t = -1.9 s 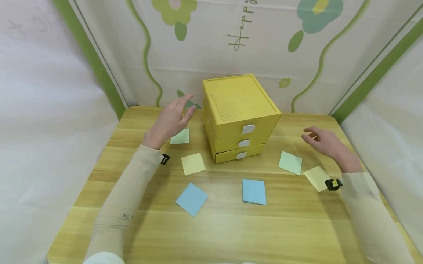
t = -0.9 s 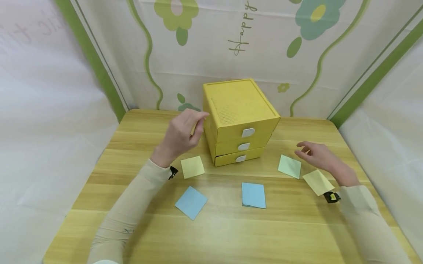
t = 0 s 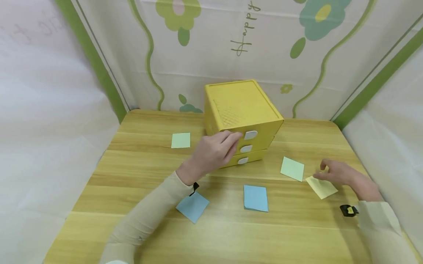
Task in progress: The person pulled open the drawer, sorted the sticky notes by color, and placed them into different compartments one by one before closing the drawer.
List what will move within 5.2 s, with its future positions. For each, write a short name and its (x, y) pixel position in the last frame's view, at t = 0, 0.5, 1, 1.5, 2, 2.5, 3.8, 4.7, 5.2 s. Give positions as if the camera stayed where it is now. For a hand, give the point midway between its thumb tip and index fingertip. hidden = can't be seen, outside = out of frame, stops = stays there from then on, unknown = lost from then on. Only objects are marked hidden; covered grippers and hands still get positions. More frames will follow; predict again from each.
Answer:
yellow sticky note pad: (322, 186) (321, 186) (321, 185) (321, 185) (321, 185) (321, 179) (324, 154) (318, 135) (310, 118)
left hand: (239, 140) (246, 138) (247, 138) (244, 137) (248, 136) (249, 137) (249, 142) (251, 147) (255, 155)
right hand: (320, 175) (322, 183) (326, 186) (327, 187) (327, 186) (328, 175) (334, 149) (328, 129) (322, 113)

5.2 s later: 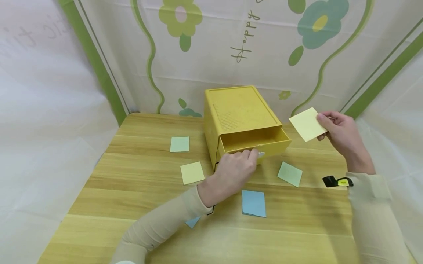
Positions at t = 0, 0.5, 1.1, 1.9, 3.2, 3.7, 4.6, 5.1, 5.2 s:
yellow drawer with white handle: (254, 144) (255, 148) (255, 152) (257, 157) stops
yellow sticky note pad: (308, 124) (290, 128) (267, 136) (259, 150) (253, 154) stops
left hand: (254, 159) (259, 170) (262, 173) (263, 179) (262, 198) (253, 205) (214, 189) (198, 159) (197, 159)
right hand: (319, 118) (297, 118) (274, 127) (263, 144) (274, 118) (271, 106) stops

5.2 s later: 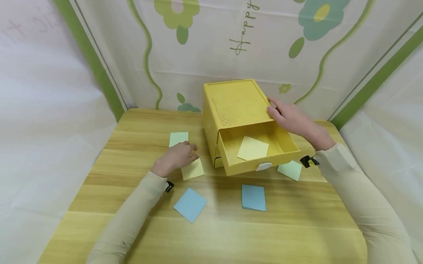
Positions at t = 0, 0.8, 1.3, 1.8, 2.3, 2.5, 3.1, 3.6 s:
yellow sticky note pad: (193, 170) (194, 169) (194, 169) (196, 169) (198, 168) (196, 162) (188, 145) (193, 126)
left hand: (196, 155) (193, 163) (190, 166) (192, 164) (192, 159) (189, 154) (182, 132) (177, 110)

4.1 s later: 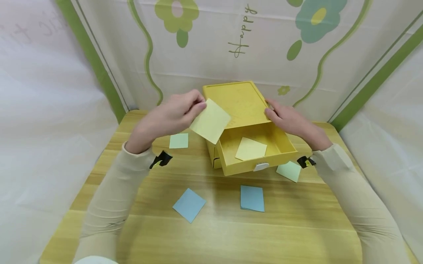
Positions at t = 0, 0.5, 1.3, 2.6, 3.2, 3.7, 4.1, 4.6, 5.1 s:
yellow sticky note pad: (210, 121) (234, 133) (233, 146) (240, 151) (240, 151) (237, 151) (237, 151) (240, 155) (237, 151)
left hand: (204, 108) (232, 120) (230, 130) (227, 137) (229, 139) (230, 131) (231, 143) (237, 146) (233, 140)

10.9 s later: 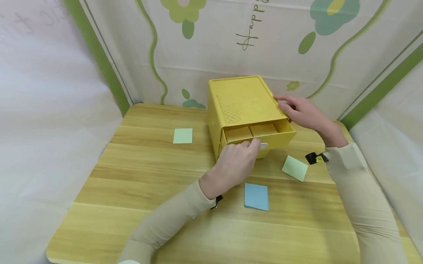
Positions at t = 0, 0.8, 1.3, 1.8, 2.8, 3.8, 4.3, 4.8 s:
left hand: (257, 150) (251, 136) (247, 135) (246, 136) (247, 141) (246, 147) (244, 149) (243, 150)

